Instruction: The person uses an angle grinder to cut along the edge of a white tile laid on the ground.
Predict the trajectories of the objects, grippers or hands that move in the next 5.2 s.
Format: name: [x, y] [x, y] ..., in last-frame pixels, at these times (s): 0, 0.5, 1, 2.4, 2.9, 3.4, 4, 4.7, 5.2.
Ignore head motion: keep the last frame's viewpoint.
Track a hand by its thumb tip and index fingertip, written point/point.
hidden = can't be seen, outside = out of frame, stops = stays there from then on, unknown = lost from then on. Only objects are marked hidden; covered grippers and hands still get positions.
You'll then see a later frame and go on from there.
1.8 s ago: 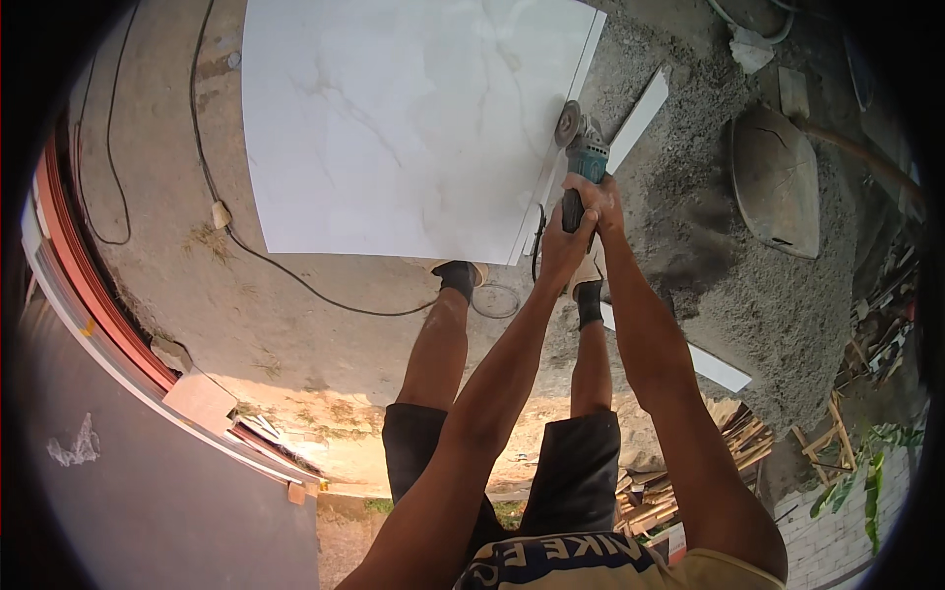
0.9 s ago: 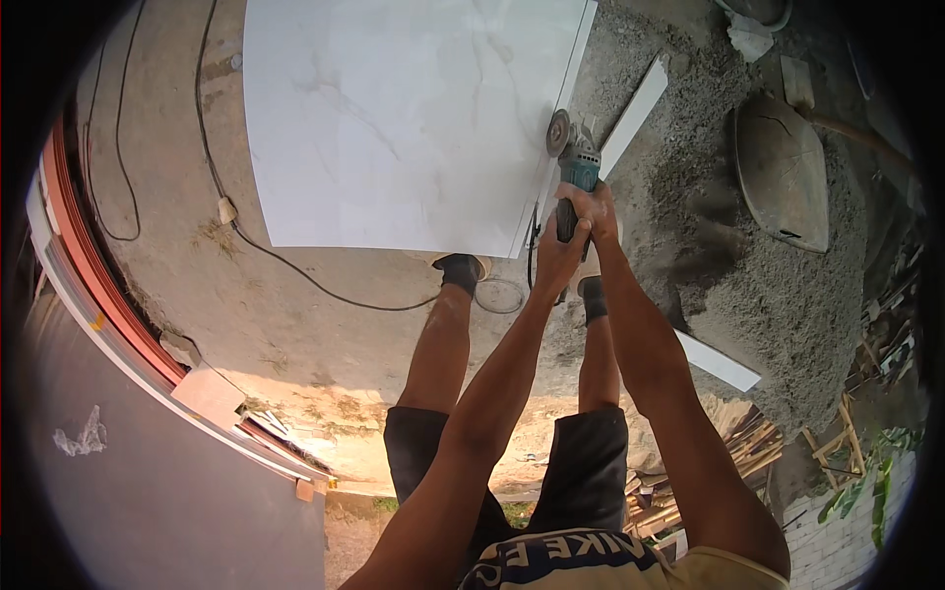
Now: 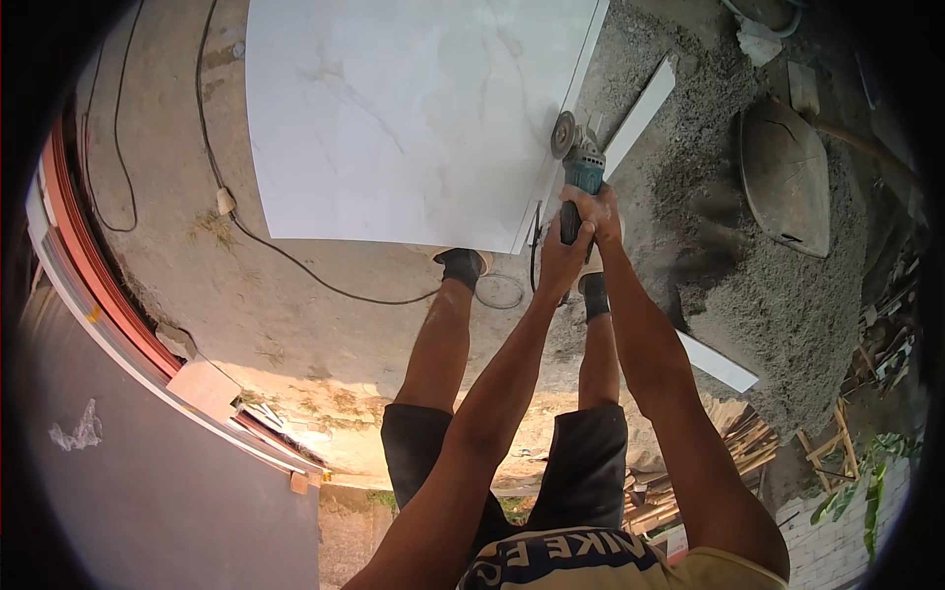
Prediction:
teal angle grinder: [580, 170] [581, 171] [620, 224] [576, 183] [575, 183] [578, 182] [568, 183] [574, 179] [579, 184]
left hand: [592, 224]/[577, 215] [593, 225]/[576, 214] [584, 287]/[566, 259] [607, 216]/[557, 194] [600, 218]/[563, 210] [601, 216]/[566, 209] [583, 213]/[555, 211] [583, 205]/[560, 226] [589, 211]/[568, 231]
right hand: [567, 195]/[569, 187] [565, 201]/[563, 189] [609, 241]/[607, 237] [562, 206]/[567, 203] [558, 216]/[560, 210] [569, 208]/[572, 201] [555, 213]/[560, 209] [562, 207]/[559, 200] [566, 215]/[566, 206]

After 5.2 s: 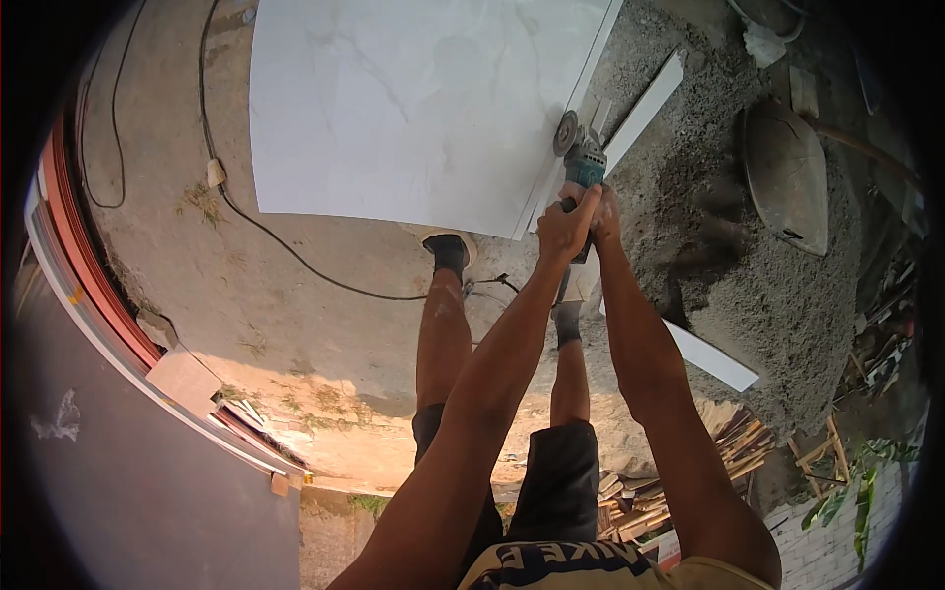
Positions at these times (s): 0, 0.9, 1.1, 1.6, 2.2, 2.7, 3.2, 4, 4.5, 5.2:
teal angle grinder: [583, 168] [575, 179] [572, 179] [580, 185] [569, 189] [568, 191] [567, 195] [564, 201] [561, 207] [560, 214]
left hand: [596, 192]/[571, 216] [588, 204]/[562, 227] [583, 204]/[560, 229] [591, 211]/[567, 235] [580, 214]/[559, 239] [579, 216]/[557, 238] [576, 221]/[554, 244] [578, 226]/[553, 250] [573, 231]/[548, 253] [570, 239]/[550, 263]
right hand: [569, 201]/[569, 191] [564, 218]/[567, 206] [557, 212]/[563, 205] [568, 219]/[570, 209] [559, 221]/[562, 216] [555, 222]/[556, 217] [558, 230]/[562, 217] [555, 234]/[557, 223] [551, 238]/[553, 228] [548, 247]/[546, 239]

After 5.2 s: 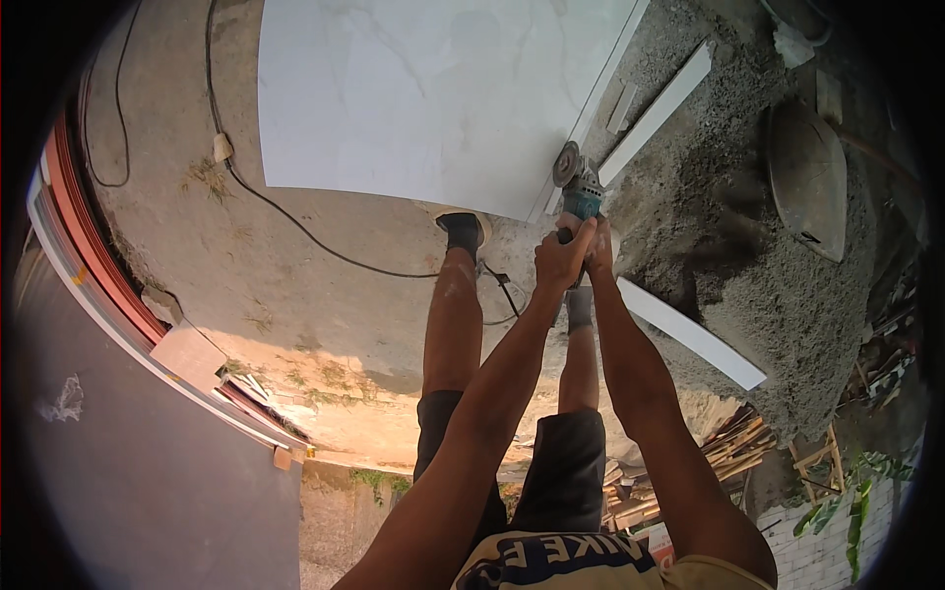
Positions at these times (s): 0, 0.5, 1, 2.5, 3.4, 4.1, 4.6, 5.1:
teal angle grinder: [580, 198] [576, 200] [573, 202] [567, 221] [567, 225] [557, 228] [555, 235] [570, 234]
left hand: [590, 224]/[568, 247] [588, 226]/[561, 246] [584, 229]/[557, 249] [577, 246]/[555, 266] [577, 252]/[558, 271] [568, 252]/[548, 274] [564, 259]/[545, 280] [579, 259]/[560, 278]
right hand: [566, 231]/[565, 222] [561, 232]/[562, 222] [560, 230]/[563, 226] [549, 245]/[556, 241] [549, 249]/[557, 250] [543, 248]/[549, 248] [553, 256]/[550, 252] [556, 259]/[558, 260]

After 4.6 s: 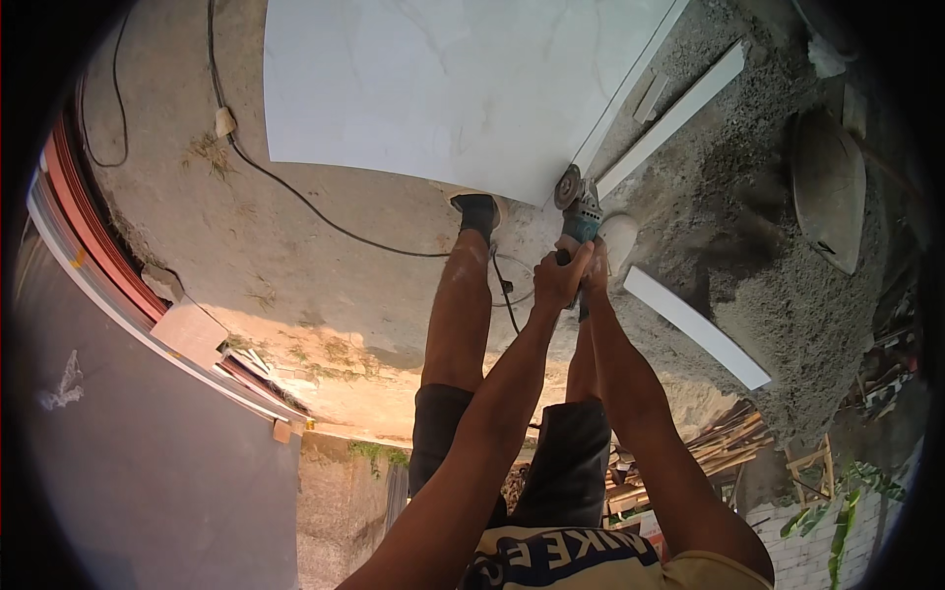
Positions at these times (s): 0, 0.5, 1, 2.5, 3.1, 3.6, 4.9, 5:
teal angle grinder: [580, 220] [596, 221] [590, 221] [561, 250] [569, 254] [566, 244] stops
left hand: [590, 247]/[567, 266] [605, 248]/[582, 265] [597, 247]/[573, 264] [568, 270]/[555, 290] [587, 283]/[561, 294] [584, 269]/[557, 283] stops
right hand: [576, 241]/[573, 236] [579, 244]/[581, 245] [574, 243]/[575, 242] [553, 268]/[558, 265] [559, 277]/[572, 260] [561, 264]/[565, 249] stops

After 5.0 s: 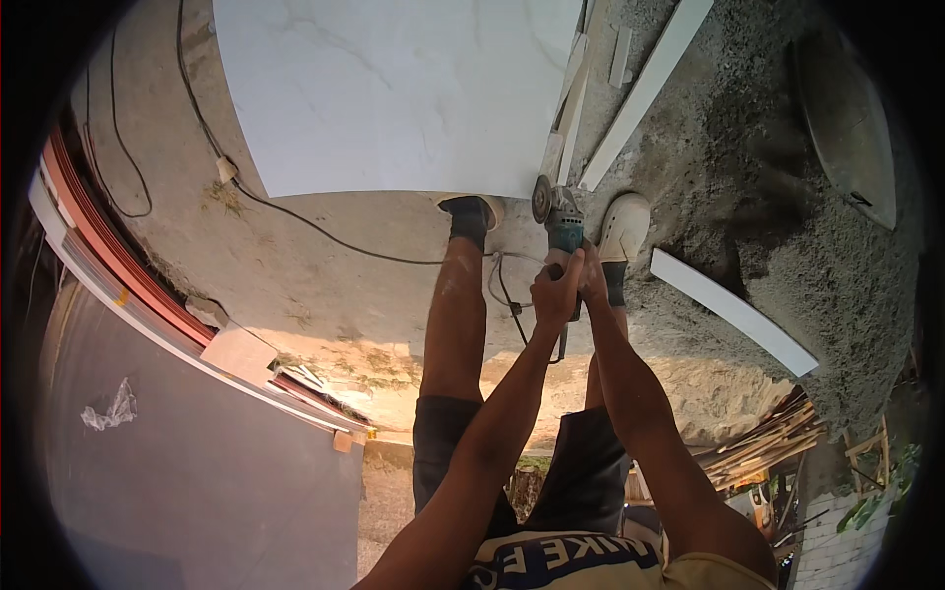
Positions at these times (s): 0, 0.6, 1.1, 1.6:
teal angle grinder: [564, 232] [555, 239] [618, 223] [637, 194]
left hand: [571, 254]/[560, 281] [571, 261]/[557, 280] [629, 252]/[605, 255] [647, 222]/[612, 220]
right hand: [560, 254]/[562, 242] [553, 263]/[565, 245] [628, 233]/[616, 226] [641, 208]/[637, 202]

